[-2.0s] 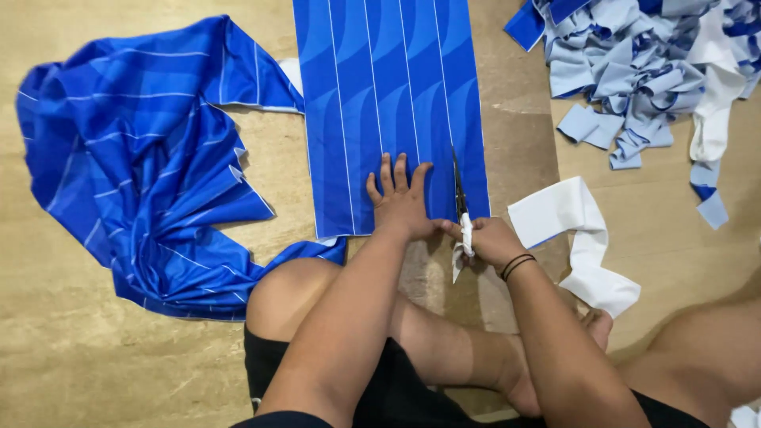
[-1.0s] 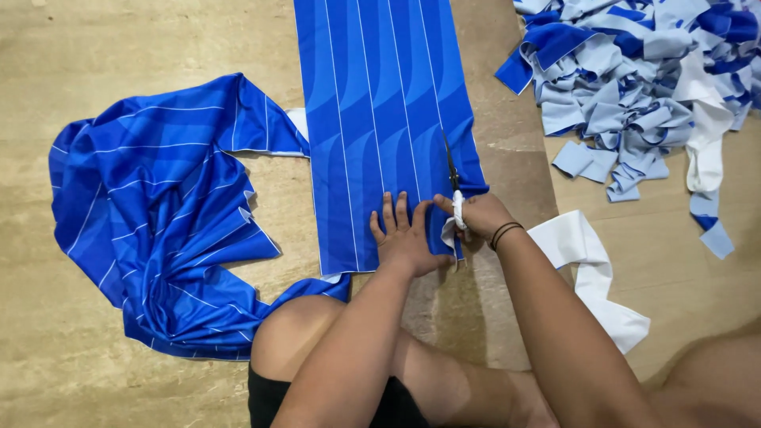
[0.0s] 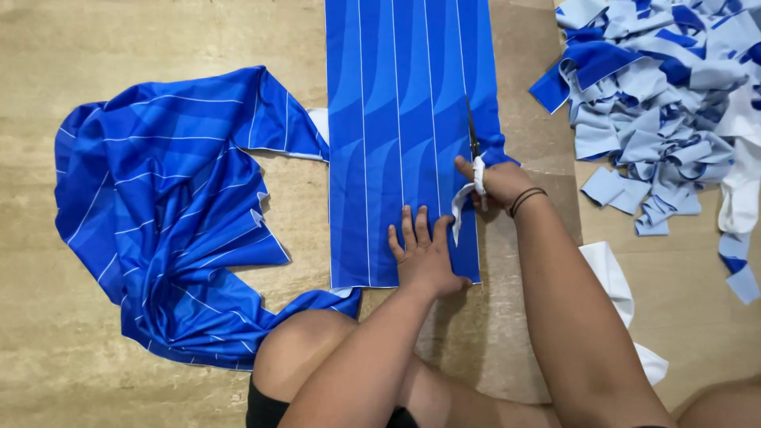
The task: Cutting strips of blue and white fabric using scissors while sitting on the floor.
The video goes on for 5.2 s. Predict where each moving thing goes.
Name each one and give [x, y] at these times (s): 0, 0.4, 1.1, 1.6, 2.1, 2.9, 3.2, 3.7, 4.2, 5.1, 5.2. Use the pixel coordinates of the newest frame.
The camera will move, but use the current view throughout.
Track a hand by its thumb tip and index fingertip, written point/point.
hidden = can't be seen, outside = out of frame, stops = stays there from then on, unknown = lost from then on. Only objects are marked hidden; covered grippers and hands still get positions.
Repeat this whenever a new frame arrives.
scissors with white handles: [477, 157] [468, 135] [466, 105] [462, 86] [465, 61] [461, 45] [462, 46] [470, 31] [471, 17] outside outside
left hand: [470, 288]/[445, 220] [467, 282]/[446, 218] [475, 234]/[448, 220] [478, 239]/[448, 227] [479, 240]/[449, 228] [483, 255]/[451, 232] [470, 198]/[448, 182] [445, 66]/[418, 25] [467, 94]/[419, 35] [468, 91]/[417, 30] [469, 98]/[416, 39]
right hand: [453, 169]/[474, 195] [446, 146]/[467, 170] [442, 116]/[467, 143] [442, 91]/[459, 113] [444, 70]/[461, 91] [439, 46]/[454, 78] [438, 47]/[455, 82] [447, 31]/[461, 71] [451, 16]/[467, 53] outside/[464, 12] outside/[463, 9]

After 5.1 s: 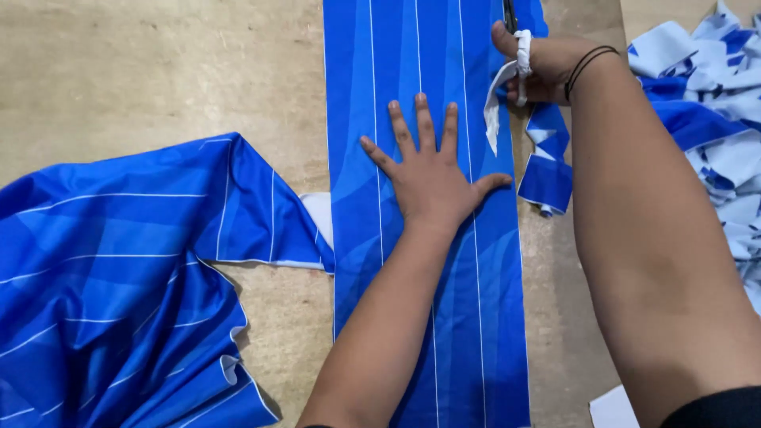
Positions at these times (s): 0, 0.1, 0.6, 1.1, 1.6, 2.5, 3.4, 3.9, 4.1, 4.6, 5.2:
scissors with white handles: [514, 29] [506, 38] [499, 34] [514, 28] [658, 340] outside outside outside stops
blue striped fabric panel: [423, 214] [424, 221] [427, 218] [423, 211] [416, 195] [434, 192] [613, 351] [524, 263] [522, 252] [495, 262] [526, 328]
narrow blue fabric strip: [547, 149] [547, 149] [547, 149] [547, 149] [660, 326] [677, 394] stops
left hand: [509, 184]/[449, 106] [509, 191]/[447, 115] [507, 190]/[447, 118] [509, 181]/[447, 106] [483, 150]/[449, 98] [478, 152]/[460, 103] outside/[490, 425] [372, 319]/[330, 301] [372, 320]/[346, 302] [360, 294]/[347, 289] [375, 376]/[388, 355]
right hand: [487, 44]/[506, 79] [486, 40]/[505, 76] [478, 39]/[503, 75] [485, 26]/[504, 58] [527, 258]/[533, 288] [533, 350]/[559, 341] [560, 390]/[571, 374] [516, 398]/[533, 384] [516, 384]/[531, 375] [515, 383]/[517, 384] [522, 405]/[527, 384]

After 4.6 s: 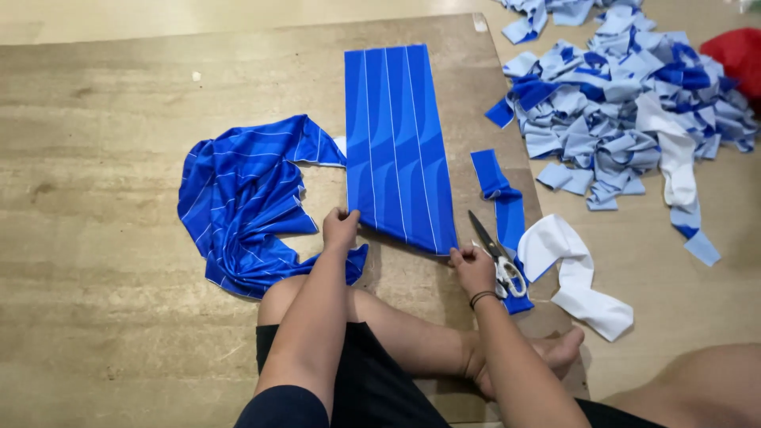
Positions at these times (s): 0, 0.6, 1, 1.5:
blue striped fabric panel: [397, 147] [405, 161] stops
left hand: [357, 210]/[351, 213] [363, 242]/[370, 234] [374, 253]/[373, 239] [374, 260]/[376, 260]
right hand: [450, 250]/[456, 256] [456, 260]/[457, 248] [462, 258]/[462, 251] [465, 274]/[463, 268]

